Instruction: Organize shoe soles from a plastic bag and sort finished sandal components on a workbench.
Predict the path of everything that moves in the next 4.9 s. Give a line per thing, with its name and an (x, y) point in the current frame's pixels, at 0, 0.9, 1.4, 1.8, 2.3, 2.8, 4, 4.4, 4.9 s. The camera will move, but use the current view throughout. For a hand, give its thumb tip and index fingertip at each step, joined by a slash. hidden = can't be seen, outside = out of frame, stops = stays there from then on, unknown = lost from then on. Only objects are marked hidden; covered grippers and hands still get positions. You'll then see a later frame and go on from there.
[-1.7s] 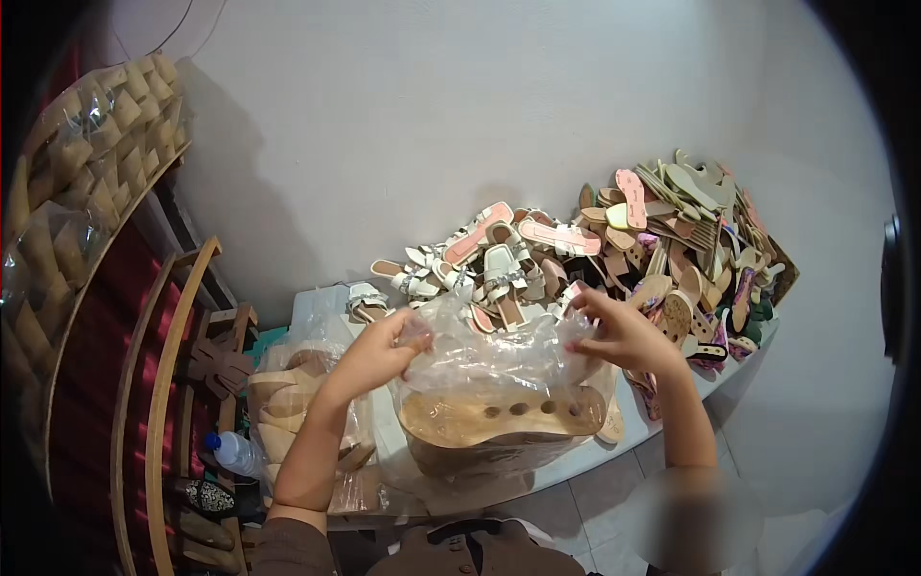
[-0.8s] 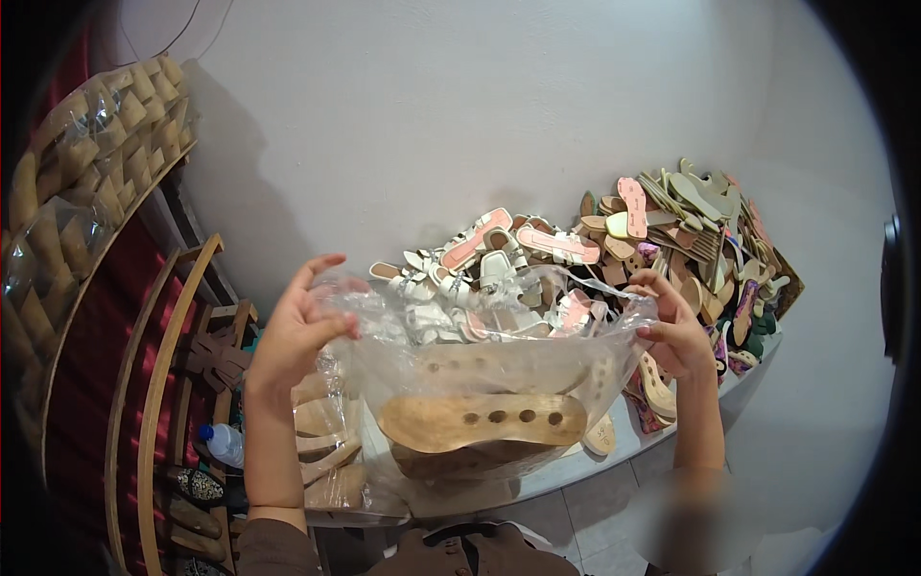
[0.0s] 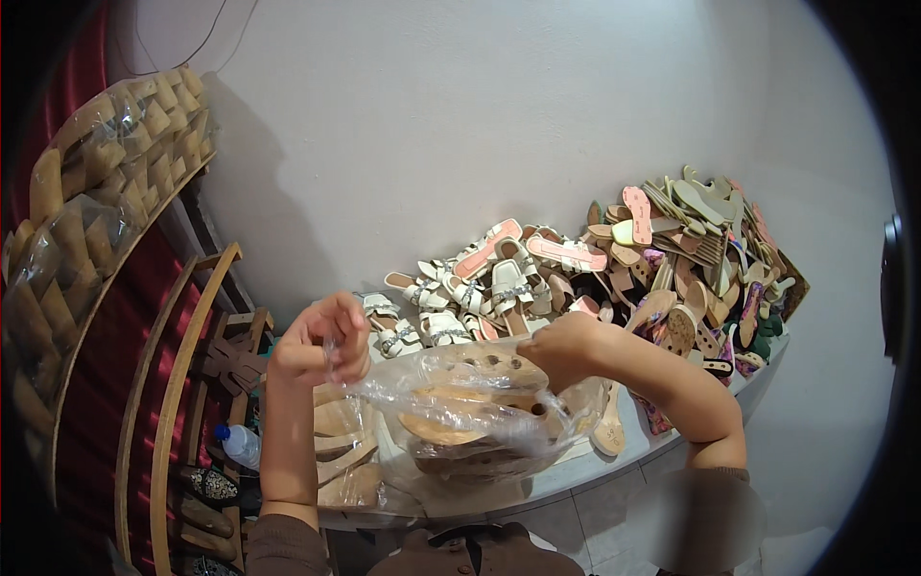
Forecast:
clear plastic bag of wooden wedge soles with drilled holes: (482, 425) (479, 413) (490, 404) (494, 404) (492, 400) (491, 404) (498, 423) stops
left hand: (334, 366)/(359, 320) (378, 312)/(388, 297) (269, 340)/(344, 287) (428, 329)/(442, 316) (386, 310)/(386, 301) (364, 330)/(357, 296) (429, 381)/(441, 352) (427, 370)/(435, 339) (419, 375)/(419, 354)
right hand: (546, 389)/(532, 358) (616, 307)/(622, 287) (663, 270)/(655, 263) (668, 279)/(649, 259) (604, 296)/(592, 296) (617, 305)/(608, 295) (576, 363)/(563, 359) (553, 385)/(556, 365) (557, 378)/(546, 365)

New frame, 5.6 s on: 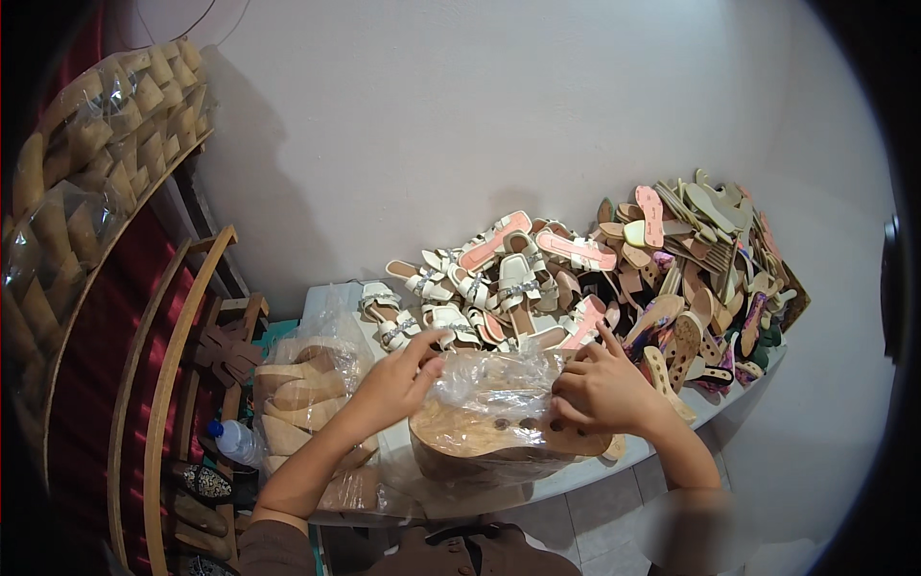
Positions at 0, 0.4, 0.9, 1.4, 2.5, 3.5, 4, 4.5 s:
clear plastic bag of wooden wedge soles with drilled holes: (501, 426) (508, 424) (511, 426) (518, 421) (508, 421) (522, 424) (512, 422) (507, 428)
left hand: (450, 373)/(446, 350) (485, 415)/(481, 401) (502, 418)/(495, 398) (491, 412)/(487, 400) (433, 405)/(420, 348) (504, 420)/(504, 370) (504, 402)/(492, 401) (516, 406)/(515, 391)
right hand: (561, 405)/(566, 390) (551, 413)/(558, 399) (549, 403)/(554, 389) (586, 405)/(572, 380) (591, 404)/(583, 383) (551, 397)/(549, 389) (536, 417)/(517, 385) (527, 401)/(525, 388)

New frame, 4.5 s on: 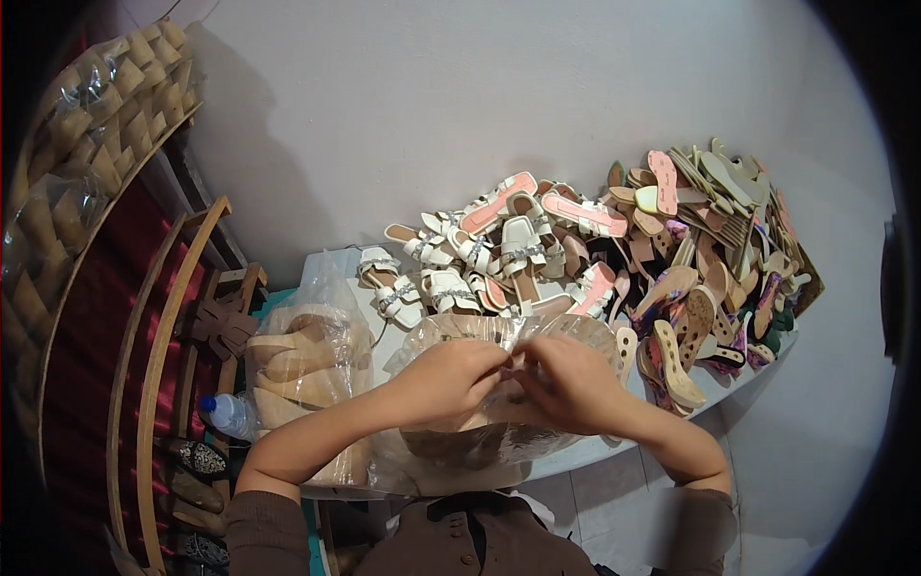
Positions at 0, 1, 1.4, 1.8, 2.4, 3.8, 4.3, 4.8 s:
clear plastic bag of wooden wedge soles with drilled holes: (497, 406) (500, 377) (504, 350) (496, 337) (500, 365) (451, 393) stops
left hand: (507, 382)/(507, 365) (416, 386)/(438, 371) (394, 412)/(437, 345) (405, 391)/(434, 329) (412, 338)/(432, 323) (377, 310)/(405, 330) (365, 320)/(374, 340) (377, 324)/(368, 334)
right hand: (519, 377)/(517, 362) (586, 386)/(574, 362) (601, 385)/(579, 348) (582, 389)/(588, 319) (575, 338)/(569, 295) (477, 297)/(476, 299) (461, 301)/(472, 294) (456, 303)/(472, 292)

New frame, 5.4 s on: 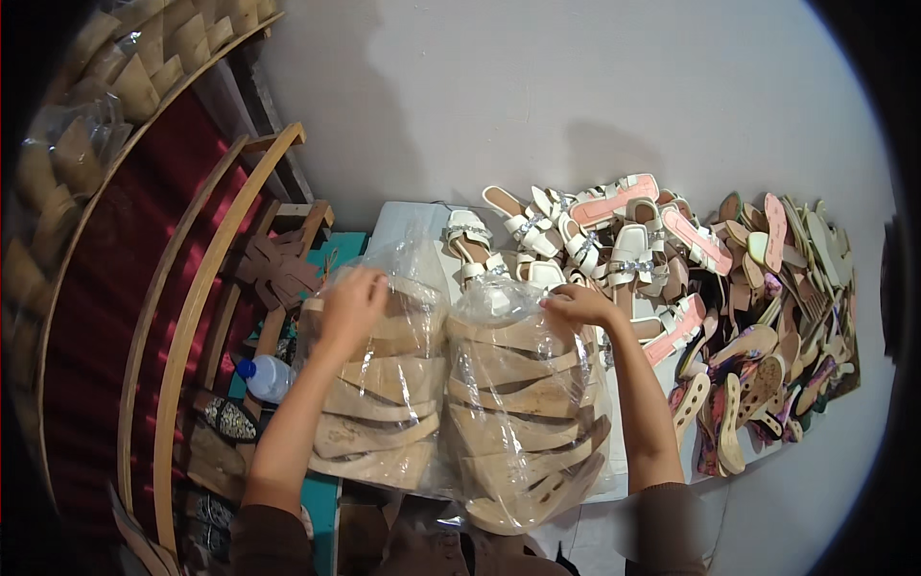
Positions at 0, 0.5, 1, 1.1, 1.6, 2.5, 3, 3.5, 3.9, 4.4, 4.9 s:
left hand: (392, 285)/(387, 283) (510, 306)/(497, 297) (516, 313)/(500, 299) (517, 319)/(497, 303) (486, 329)/(483, 330) (482, 322)/(481, 317) (475, 428)/(470, 401) (479, 291)/(457, 270) (488, 302)/(487, 304) (512, 314)/(508, 314) (519, 309)/(514, 308)
right hand: (550, 295)/(558, 290) (550, 302)/(550, 301) (534, 303)/(531, 291) (534, 312)/(529, 304) (527, 312)/(516, 314) (534, 300)/(536, 311) (603, 347)/(600, 327) (541, 276)/(540, 280) (524, 295)/(516, 290) (529, 308)/(521, 308) (530, 309)/(521, 308)

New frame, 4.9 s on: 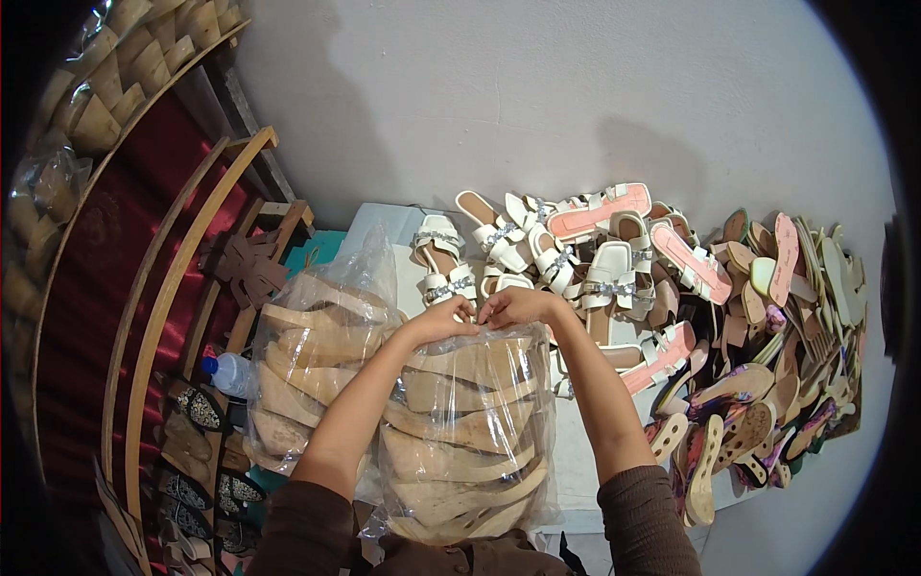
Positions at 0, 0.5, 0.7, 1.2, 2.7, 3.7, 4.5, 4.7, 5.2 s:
left hand: (481, 327)/(477, 324) (453, 344)/(452, 341) (460, 340)/(455, 328) (448, 329)/(441, 315) (405, 520)/(386, 502) (321, 424)/(327, 397) (475, 318)/(459, 297) (468, 326)/(456, 307) (457, 339)/(452, 331)
right hand: (492, 328)/(484, 326) (504, 328)/(500, 331) (505, 321)/(498, 319) (501, 318)/(501, 317) (550, 446)/(547, 425) (591, 319)/(586, 306) (507, 320)/(505, 311) (501, 309)/(509, 312) (519, 313)/(526, 332)

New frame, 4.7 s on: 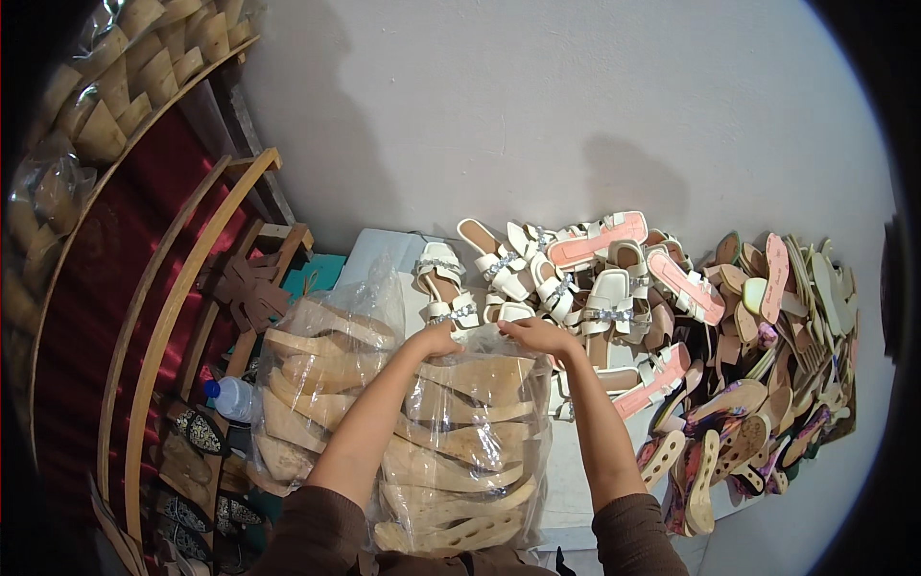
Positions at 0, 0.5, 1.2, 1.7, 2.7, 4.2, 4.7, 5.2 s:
clear plastic bag of wooden wedge soles with drilled holes: (463, 449) (462, 451) (469, 452) (475, 464) (493, 477) (480, 507) (478, 486) (491, 441)
left hand: (465, 352)/(452, 333) (454, 364)/(448, 357) (454, 357)/(448, 350) (462, 361)/(448, 340) (482, 362)/(467, 341) (457, 492)/(446, 454) (422, 482)/(418, 456) (439, 374)/(428, 359)
right hand: (500, 336)/(506, 337) (517, 340)/(522, 357) (546, 368)/(549, 366) (587, 390)/(575, 392) (533, 363)/(546, 392) (563, 522)/(566, 479) (580, 488)/(584, 479) (640, 365)/(638, 355)

